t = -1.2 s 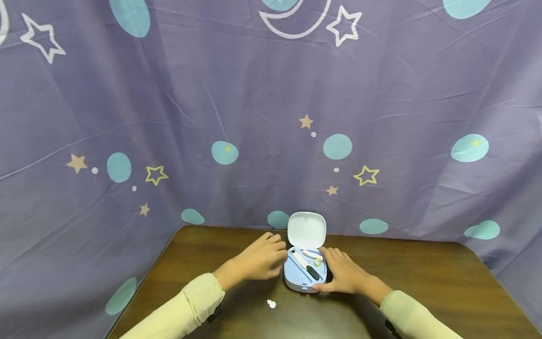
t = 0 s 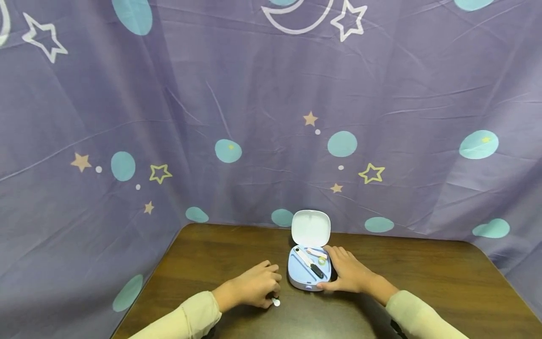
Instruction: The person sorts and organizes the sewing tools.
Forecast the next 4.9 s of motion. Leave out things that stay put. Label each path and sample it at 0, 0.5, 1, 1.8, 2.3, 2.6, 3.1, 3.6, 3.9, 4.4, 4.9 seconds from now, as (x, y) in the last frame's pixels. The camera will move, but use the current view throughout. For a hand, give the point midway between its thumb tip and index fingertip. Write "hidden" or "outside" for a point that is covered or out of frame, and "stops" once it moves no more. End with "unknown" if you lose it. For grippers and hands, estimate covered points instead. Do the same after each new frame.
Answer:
small white needle threader: (276, 302) (276, 303) (277, 302) (288, 267) (299, 267) (301, 270) (303, 271) stops
left hand: (267, 301) (264, 302) (265, 301) (276, 266) (288, 266) (290, 269) (293, 269) (293, 270) (293, 272) (288, 264) unknown
right hand: (313, 266) (313, 267) (313, 267) (314, 267) (313, 267) (313, 267) (314, 266) (314, 266) (313, 266) (314, 267) (327, 231)

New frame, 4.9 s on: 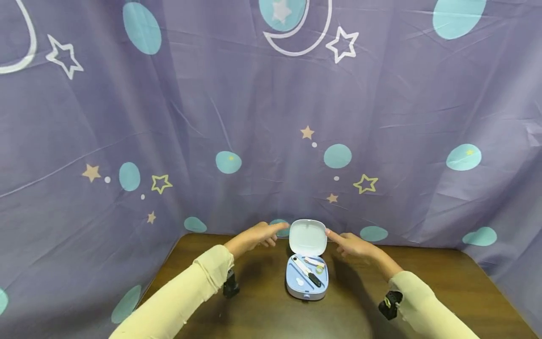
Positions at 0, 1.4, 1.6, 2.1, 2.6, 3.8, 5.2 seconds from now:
white hinged lid of the sewing kit case: (308, 237) (307, 237) (307, 238) (308, 246) (308, 261) (307, 270) (308, 269)
right hand: (324, 239) (315, 236) (316, 236) (315, 244) (312, 263) (310, 270) (310, 268)

